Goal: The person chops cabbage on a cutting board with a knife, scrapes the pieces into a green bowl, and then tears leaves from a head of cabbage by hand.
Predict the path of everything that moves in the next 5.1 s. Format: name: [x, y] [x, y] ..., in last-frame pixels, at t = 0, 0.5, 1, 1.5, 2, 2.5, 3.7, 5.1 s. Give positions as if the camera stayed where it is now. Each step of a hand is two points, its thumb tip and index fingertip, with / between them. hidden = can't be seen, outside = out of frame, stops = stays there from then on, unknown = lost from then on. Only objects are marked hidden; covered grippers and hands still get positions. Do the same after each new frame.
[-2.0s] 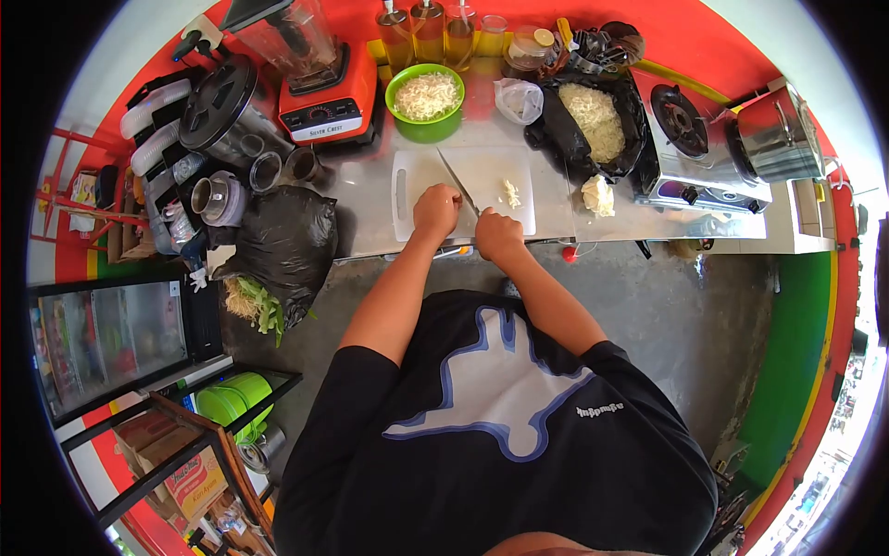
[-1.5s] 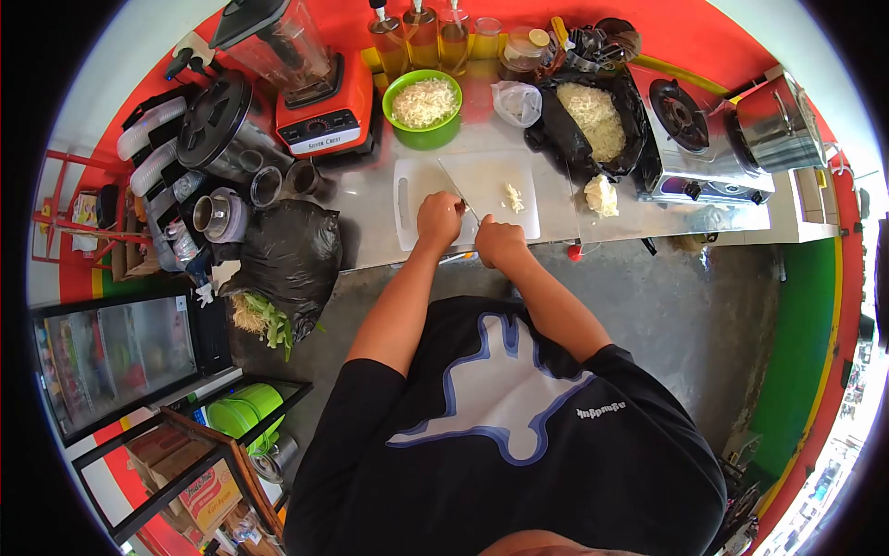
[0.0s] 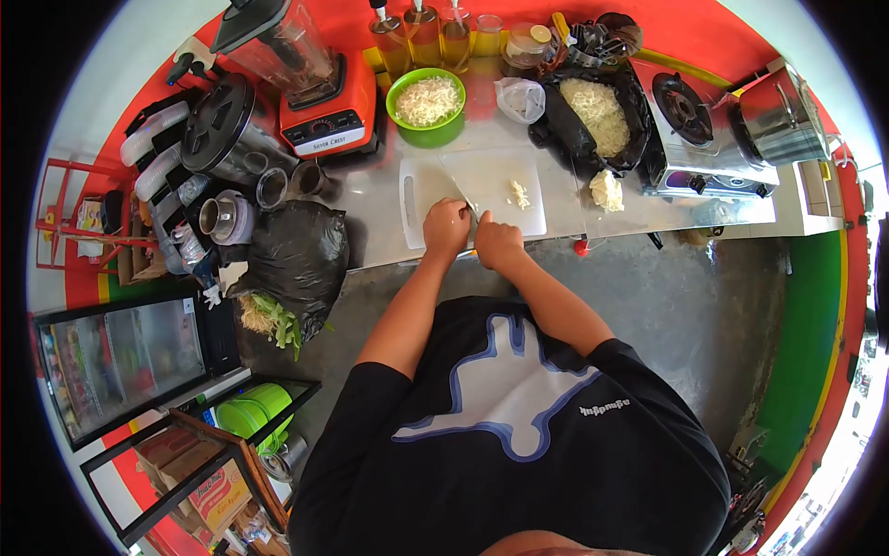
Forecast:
kitchen knife: [467, 199] [463, 194] [462, 197] [459, 197] [457, 196] [462, 204] [456, 205] [503, 194]
left hand: [465, 205]/[464, 206] [464, 206]/[461, 205] [465, 206]/[462, 205] [457, 208]/[457, 208] [457, 209]/[458, 209] [458, 212]/[459, 216] [456, 212]/[456, 213] [486, 203]/[484, 204]
right hand: [488, 245]/[492, 224] [486, 240]/[491, 220] [488, 244]/[492, 226] [484, 245]/[488, 225] [482, 243]/[486, 224] [483, 254]/[488, 235] [479, 251]/[484, 233] [515, 235]/[524, 226]

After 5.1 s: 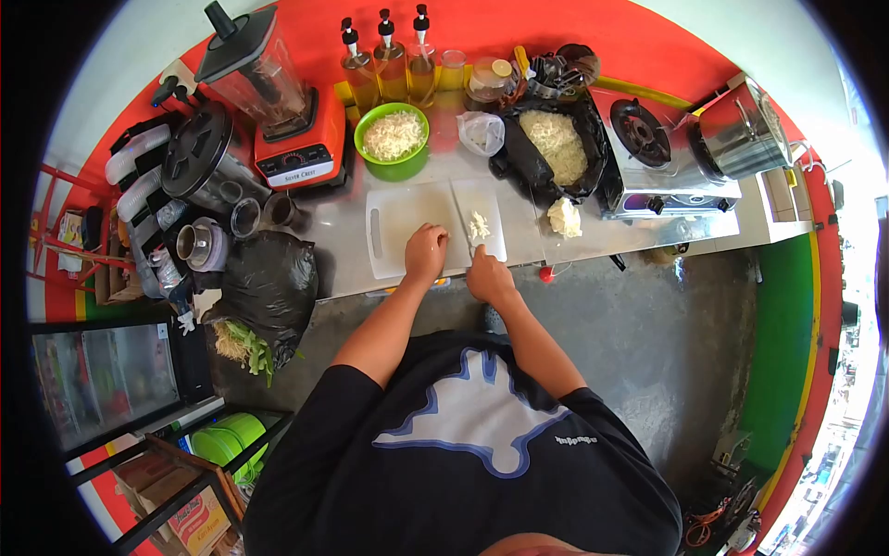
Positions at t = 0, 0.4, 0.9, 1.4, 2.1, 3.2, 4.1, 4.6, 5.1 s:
kitchen knife: [464, 225] [448, 228] [446, 229] [444, 229] [444, 234] [441, 232] stops
right hand: [475, 264]/[484, 255] [464, 265]/[469, 258] [461, 269]/[467, 255] [460, 272]/[466, 258] [458, 277]/[465, 257] [455, 274]/[463, 257] [451, 265]/[458, 254] [452, 269]/[459, 255] [448, 273]/[457, 260]

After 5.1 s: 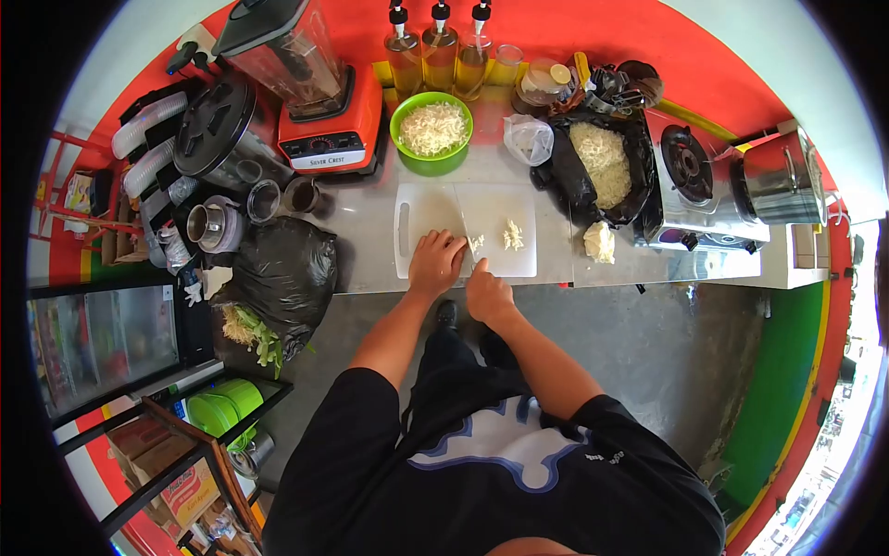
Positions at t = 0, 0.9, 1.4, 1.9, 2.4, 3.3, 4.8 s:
kitchen knife: [467, 236] [458, 251] [496, 245] [565, 243] [629, 292] [521, 231] [536, 323]
head of cabbage: [600, 243] [600, 243] [600, 243] [600, 243] [603, 242] [433, 232] [530, 255]
left hand: [461, 245]/[463, 239] [445, 240]/[445, 237] [446, 243]/[447, 240] [504, 233]/[505, 228] [608, 245]/[587, 217] [423, 236]/[418, 220] [517, 244]/[526, 232]
right hand: [475, 285]/[486, 272] [473, 291]/[480, 278] [500, 287]/[512, 274] [548, 285]/[561, 273] [605, 323]/[610, 324] [519, 261]/[534, 255] [540, 269]/[544, 239]

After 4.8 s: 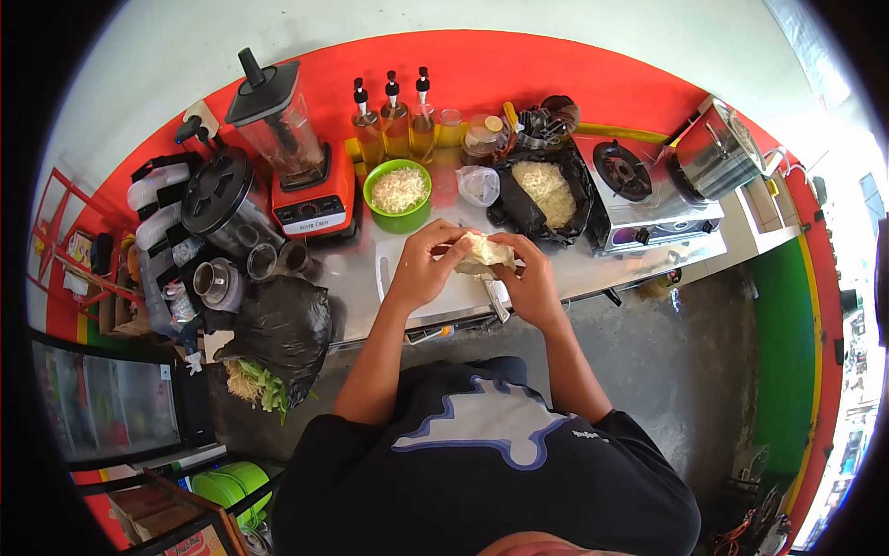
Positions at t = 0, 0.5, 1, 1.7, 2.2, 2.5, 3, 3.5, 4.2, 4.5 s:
head of cabbage: [485, 252] [500, 234] [504, 255] [499, 259] [503, 251] [501, 234] [504, 238] [504, 253] [518, 259] [518, 259]
torn cabbage leaf: hidden hidden hidden hidden hidden hidden [473, 222] [461, 239] stops
left hand: [471, 239]/[477, 233] [490, 226]/[491, 209] [492, 239]/[495, 231] [487, 265]/[490, 242] [495, 248]/[488, 225] [497, 242]/[485, 222] [489, 238]/[486, 216] [483, 239]/[487, 230] [485, 237]/[494, 232] [484, 238]/[489, 226]
right hand: [497, 263]/[493, 237] [510, 240]/[514, 220] [512, 227]/[497, 229] [509, 226]/[487, 240] [513, 224]/[500, 236] [510, 224]/[515, 214] [512, 229]/[512, 215] [520, 239]/[500, 231] [542, 244]/[516, 240] [543, 241]/[513, 238]

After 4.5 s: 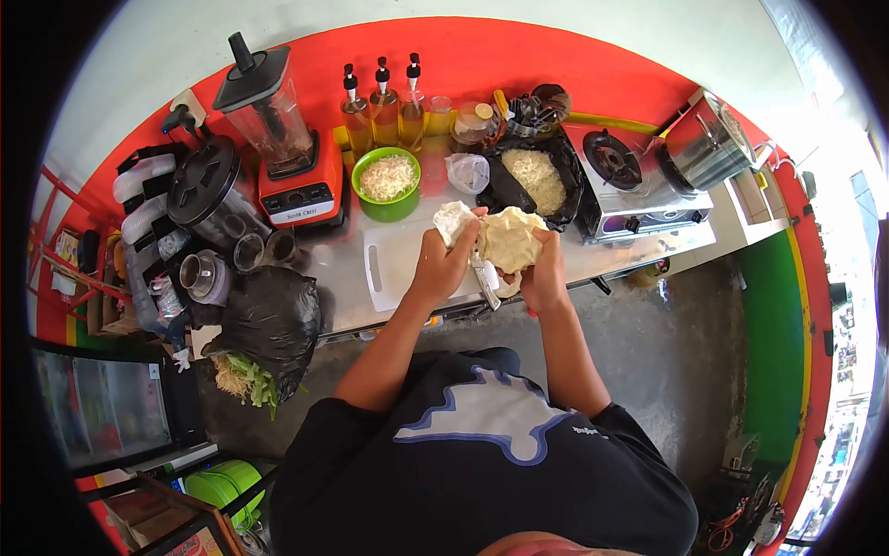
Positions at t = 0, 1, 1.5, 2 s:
torn cabbage leaf: [451, 221] [479, 258] [466, 239] [453, 231]
left hand: [478, 222]/[482, 210] [495, 252]/[499, 211] [480, 226]/[484, 217] [484, 231]/[490, 221]

